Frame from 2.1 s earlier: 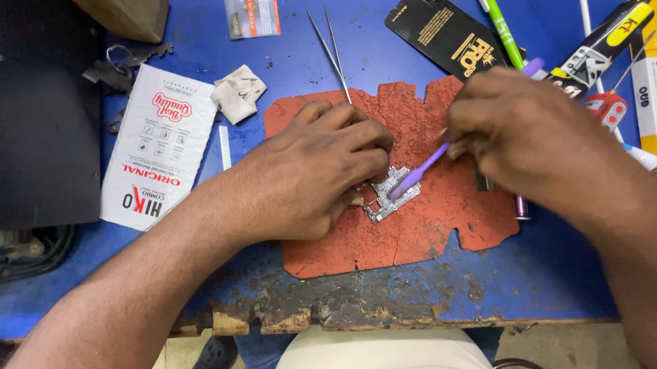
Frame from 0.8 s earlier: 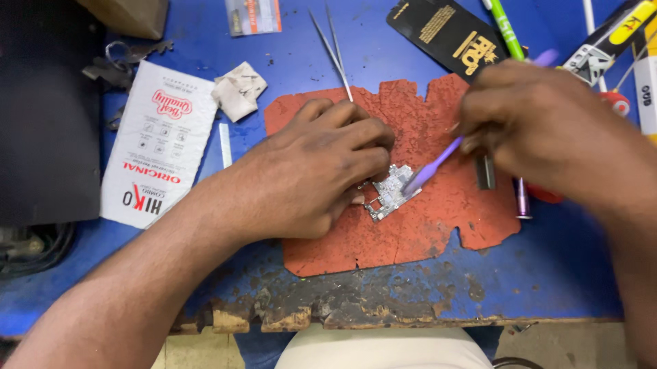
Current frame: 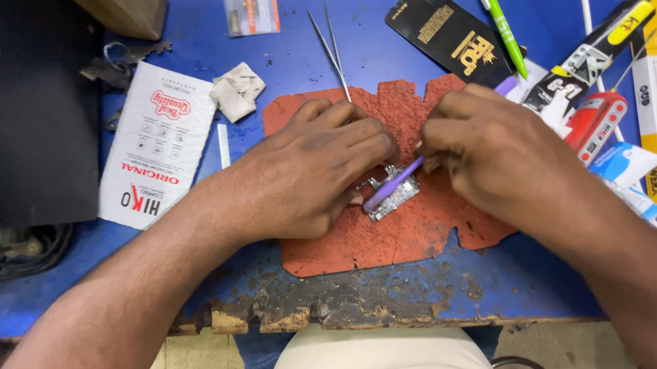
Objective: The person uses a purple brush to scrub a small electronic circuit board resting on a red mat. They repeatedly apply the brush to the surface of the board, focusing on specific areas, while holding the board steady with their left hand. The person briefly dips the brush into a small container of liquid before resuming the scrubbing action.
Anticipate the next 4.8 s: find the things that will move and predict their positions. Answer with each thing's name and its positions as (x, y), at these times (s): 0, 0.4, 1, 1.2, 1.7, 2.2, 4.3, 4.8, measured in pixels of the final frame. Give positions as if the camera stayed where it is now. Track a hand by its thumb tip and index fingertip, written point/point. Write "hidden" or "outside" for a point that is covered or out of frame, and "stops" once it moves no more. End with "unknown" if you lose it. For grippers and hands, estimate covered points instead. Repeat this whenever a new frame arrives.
purple toothbrush: (415, 165) (429, 150) (423, 161) (429, 157) (439, 156) (423, 173) hidden outside
left hand: (356, 188)/(383, 163) (355, 187)/(385, 159) (353, 194)/(376, 176) (355, 195)/(376, 176) (355, 197)/(373, 178) (357, 197)/(375, 176) (343, 183)/(373, 155) (345, 188)/(375, 153)
right hand: (451, 156)/(440, 156) (463, 143)/(449, 135) (453, 149)/(445, 151) (453, 150)/(448, 142) (473, 156)/(456, 141) (461, 162)/(444, 154) unknown

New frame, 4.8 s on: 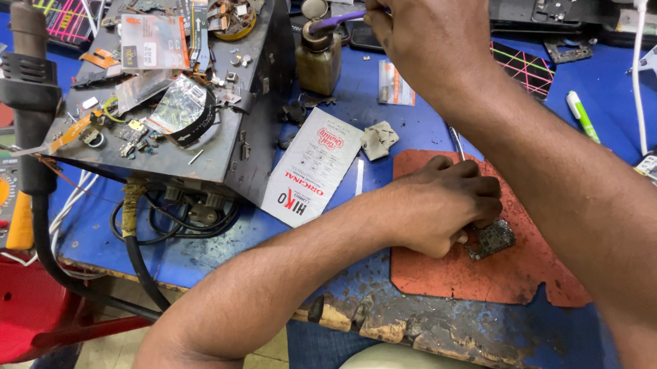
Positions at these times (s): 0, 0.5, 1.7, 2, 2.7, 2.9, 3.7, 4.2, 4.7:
purple toothbrush: (357, 14) hidden (539, 240) (543, 243) (551, 239) (532, 246) (537, 232) (541, 231) (556, 223)
left hand: (457, 244)/(490, 221) (457, 243)/(485, 224) (472, 251)/(492, 238) (475, 250)/(495, 237) (473, 247)/(494, 237) (476, 248)/(497, 235) (473, 241)/(496, 230) (479, 242)/(501, 229) (474, 247)/(495, 235)
right hand: (373, 15)/(378, 9) outside (564, 251)/(568, 239) (566, 254)/(573, 240) (564, 254)/(569, 237) (558, 257)/(564, 242) (557, 245)/(567, 231) (557, 246)/(568, 232) (567, 237)/(583, 224)

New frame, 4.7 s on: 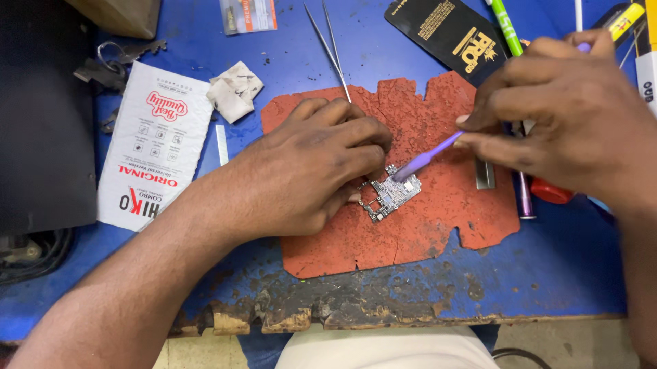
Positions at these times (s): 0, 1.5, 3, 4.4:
purple toothbrush: (451, 140) (459, 138) (452, 135) (434, 167)
right hand: (464, 154)/(480, 135) (476, 150)/(492, 135) (463, 146)/(482, 132) (453, 179)/(461, 161)

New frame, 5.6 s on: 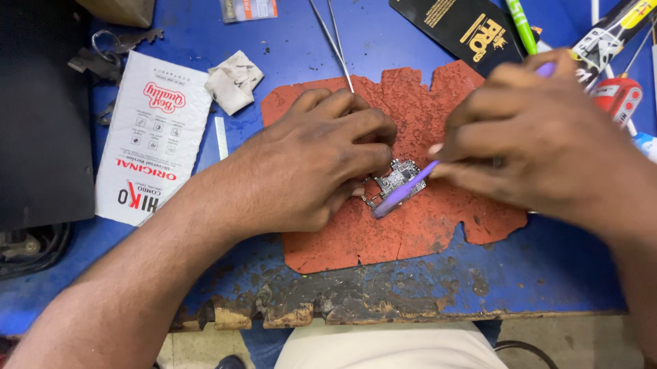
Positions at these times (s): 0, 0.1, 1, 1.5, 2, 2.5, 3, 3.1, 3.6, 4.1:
purple toothbrush: (428, 169) (423, 171) (423, 171) (437, 177) (458, 155) (437, 161) (437, 151) (436, 152) (442, 146) (445, 149)
right hand: (450, 183)/(460, 166) (444, 184)/(452, 165) (437, 183)/(447, 166) (453, 184)/(463, 165) (470, 162)/(478, 145) (463, 170)/(469, 150) (457, 165)/(467, 144) (458, 162)/(463, 140) (456, 163)/(466, 144) (464, 157)/(473, 136)

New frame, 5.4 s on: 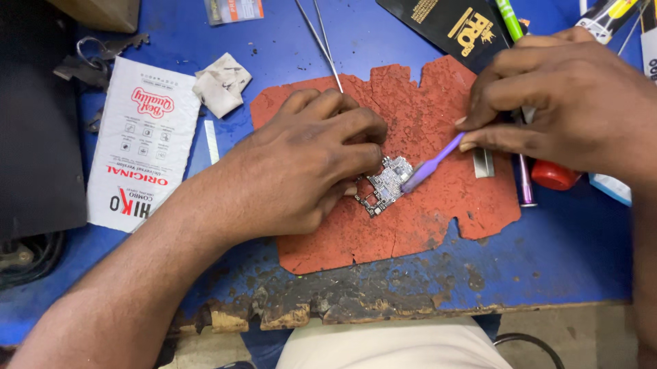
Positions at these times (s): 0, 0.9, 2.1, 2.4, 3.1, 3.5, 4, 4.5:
purple toothbrush: (453, 145) (446, 132) (424, 144) (422, 146) (445, 131) (446, 134) (440, 148) (437, 152)
right hand: (462, 150)/(468, 128) (459, 137)/(463, 122) (438, 143)/(439, 124) (439, 143)/(450, 131) (456, 132)/(467, 115) (455, 136)/(468, 121) (461, 142)/(467, 130) (456, 152)/(461, 142)

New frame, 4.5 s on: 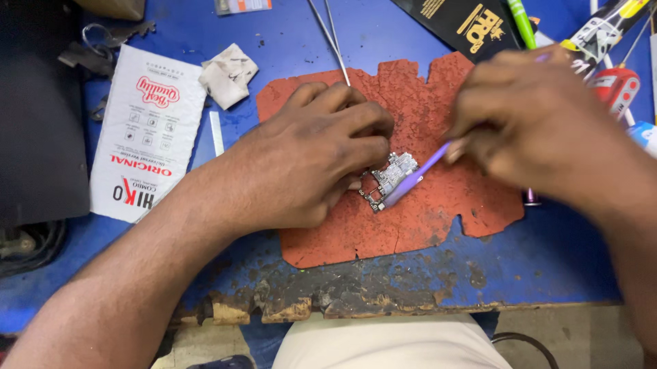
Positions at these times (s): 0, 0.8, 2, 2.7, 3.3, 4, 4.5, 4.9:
purple toothbrush: (440, 153) (434, 161) (434, 151) (457, 128) (457, 129) (438, 143) (460, 131) (447, 144)
right hand: (459, 153)/(464, 143) (465, 155)/(471, 151) (465, 139)/(471, 137) (471, 126)/(486, 120) (471, 128)/(482, 123) (462, 137)/(472, 136) (474, 128)/(488, 122) (468, 145)/(478, 141)

